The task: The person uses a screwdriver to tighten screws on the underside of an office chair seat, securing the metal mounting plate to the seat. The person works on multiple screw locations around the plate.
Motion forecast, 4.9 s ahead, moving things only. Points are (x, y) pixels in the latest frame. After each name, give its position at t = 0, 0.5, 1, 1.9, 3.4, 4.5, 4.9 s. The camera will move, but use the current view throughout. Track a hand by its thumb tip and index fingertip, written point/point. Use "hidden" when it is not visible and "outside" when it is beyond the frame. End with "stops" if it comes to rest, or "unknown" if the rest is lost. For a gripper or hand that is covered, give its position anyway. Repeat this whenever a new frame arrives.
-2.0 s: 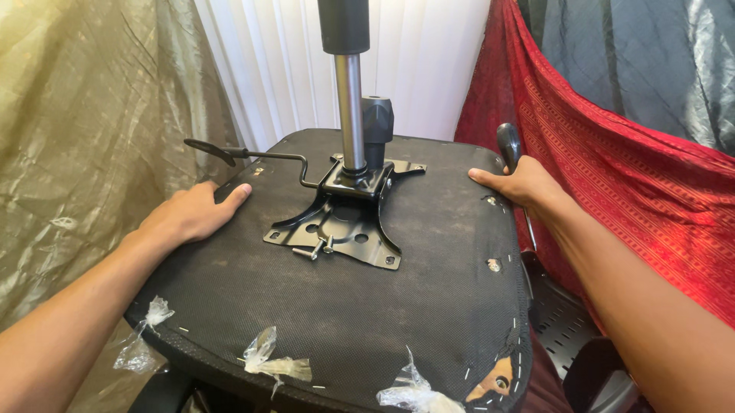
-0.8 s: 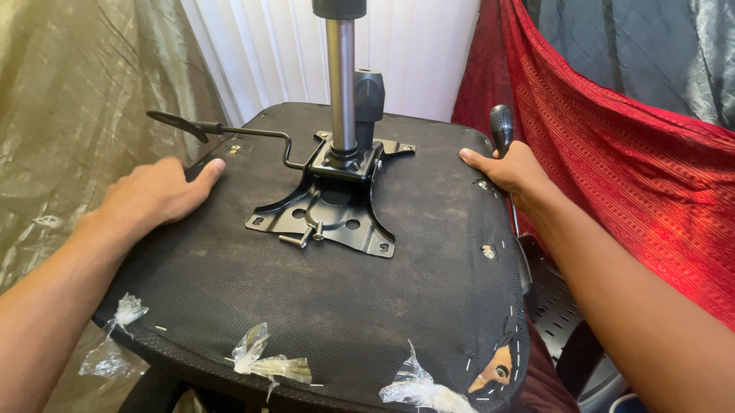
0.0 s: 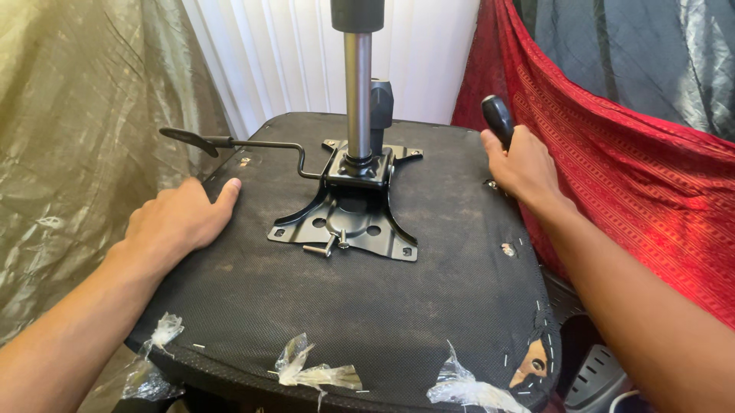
black-handled screwdriver: (504, 132) (513, 107) (540, 136) (543, 140) (538, 148) (543, 146) (544, 142)
left hand: (234, 187)/(194, 198) (336, 175)/(307, 190) (518, 233)/(516, 235) (507, 232)/(512, 230) stops
right hand: (483, 134)/(508, 147) (512, 71)/(493, 105) (553, 107)/(521, 125) (559, 118)/(527, 126) (564, 124)/(519, 133) (584, 118)/(518, 137) (607, 82)/(525, 101)

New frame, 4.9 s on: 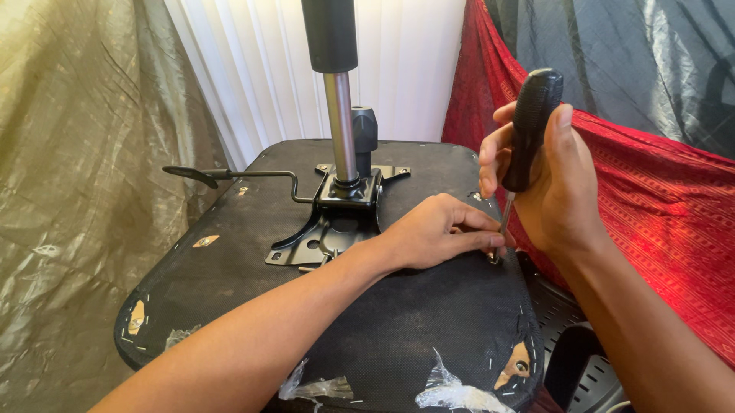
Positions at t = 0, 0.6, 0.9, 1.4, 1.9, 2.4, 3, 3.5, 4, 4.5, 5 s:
left hand: (499, 242)/(504, 246) (498, 245)/(504, 245) (500, 249)/(505, 246) (497, 249)/(501, 244) (497, 248)/(501, 243) (494, 246)/(505, 238) (499, 242)/(498, 242) (494, 240)/(503, 235) (496, 239)/(502, 233) (492, 241)/(498, 233) (488, 230)/(491, 230)
right hand: (576, 102)/(504, 119) (593, 106)/(512, 136) (601, 113)/(514, 142) (591, 104)/(509, 163) (591, 107)/(511, 159) (566, 114)/(505, 192) (581, 123)/(495, 152) (585, 114)/(498, 149) (583, 110)/(490, 145) (581, 113)/(496, 163) (552, 118)/(496, 136)

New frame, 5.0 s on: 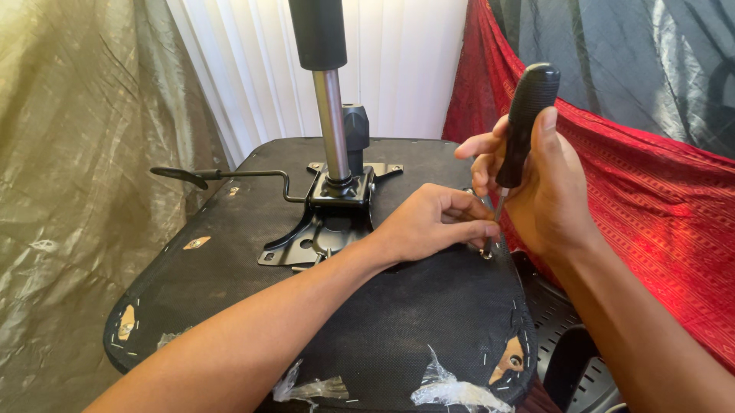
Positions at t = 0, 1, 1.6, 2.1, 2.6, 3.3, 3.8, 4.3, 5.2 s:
black-handled screwdriver: (517, 151) (509, 153) (509, 152) (510, 153) (517, 155) (521, 156) (519, 161) (514, 156) (479, 149)
small metal screw: (488, 248) (489, 246) (488, 245) (487, 243) (488, 246) (493, 248) (492, 248) (487, 248) (463, 239)
left hand: (490, 229)/(493, 229) (487, 216)/(499, 208) (487, 214)/(498, 207) (485, 218)/(495, 210) (486, 225)/(494, 222) (491, 225)/(502, 222) (493, 231)/(498, 229) (492, 234)/(494, 231) (467, 227)/(470, 223)
right hand: (558, 116)/(500, 135) (557, 110)/(491, 131) (556, 109)/(490, 130) (556, 118)/(490, 139) (573, 114)/(507, 130) (566, 121)/(521, 139) (573, 116)/(494, 158) (564, 120)/(500, 146) (514, 120)/(472, 144)

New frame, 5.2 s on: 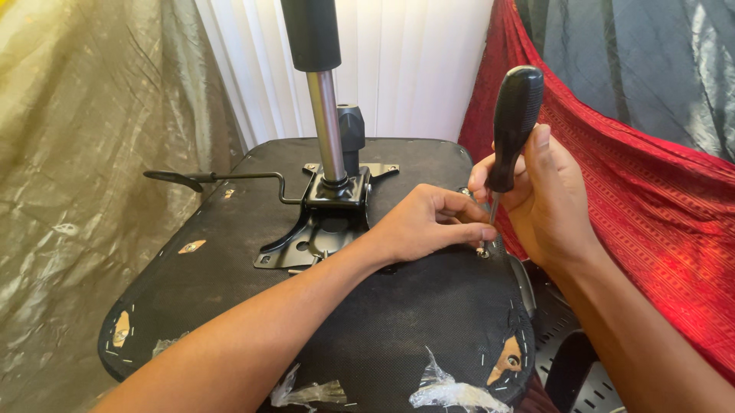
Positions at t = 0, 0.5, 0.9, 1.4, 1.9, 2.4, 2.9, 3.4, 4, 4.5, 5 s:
black-handled screwdriver: (506, 155) (506, 146) (507, 155) (509, 153) (499, 147) (491, 145) (487, 149) (490, 147) (497, 147) stops
left hand: (487, 235)/(490, 230) (487, 230)/(490, 223) (486, 234)/(496, 227) (491, 233)/(498, 232) (484, 229)/(488, 228) (475, 223)/(483, 219) (479, 232)/(486, 227) (481, 230)/(484, 229) (483, 227)/(490, 226) (484, 233)/(484, 233) (484, 234)/(487, 231)
right hand: (547, 127)/(500, 149) (529, 132)/(496, 136) (518, 148)/(496, 148) (525, 145)/(501, 154) (515, 139)/(491, 150) (512, 135)/(480, 152) (518, 130)/(470, 169) (523, 131)/(473, 162) (524, 133)/(478, 152) (536, 125)/(477, 158) (526, 131)/(475, 156)

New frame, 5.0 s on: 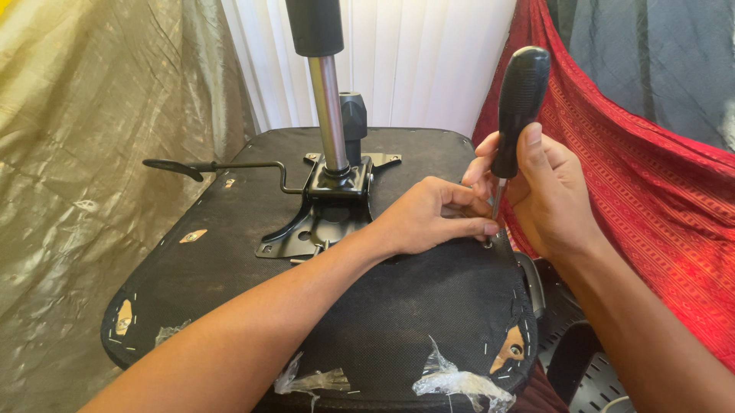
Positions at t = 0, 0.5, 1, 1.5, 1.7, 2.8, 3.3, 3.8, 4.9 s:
right hand: (538, 126)/(485, 149) (538, 126)/(499, 143) (535, 126)/(499, 142) (524, 137)/(495, 147) (524, 138)/(496, 146) (531, 136)/(511, 142) (520, 138)/(509, 134) (536, 133)/(482, 163) (532, 131)/(482, 164)

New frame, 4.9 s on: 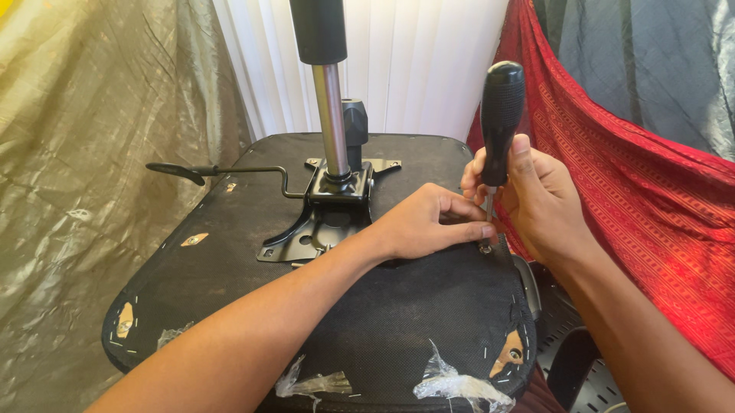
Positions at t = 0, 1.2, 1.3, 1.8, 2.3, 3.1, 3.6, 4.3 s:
black-handled screwdriver: (497, 151) (503, 156) (505, 156) (506, 157) (512, 158) (535, 160) (530, 162) (502, 157)
small metal screw: (486, 245) (487, 246) (486, 246) (485, 247) (492, 250) (505, 257) (504, 258) (489, 253)
left hand: (487, 233)/(493, 236) (490, 233)/(503, 238) (491, 234)/(504, 236) (489, 232)/(503, 237) (497, 240)/(508, 246) (509, 247)/(508, 253) (504, 260)/(502, 251) (489, 248)/(488, 244)
right hand: (524, 137)/(477, 169) (530, 144)/(486, 165) (531, 144)/(490, 164) (532, 146)/(489, 164) (539, 150)/(495, 165) (534, 162)/(525, 162) (529, 165)/(518, 162) (500, 164)/(494, 170)

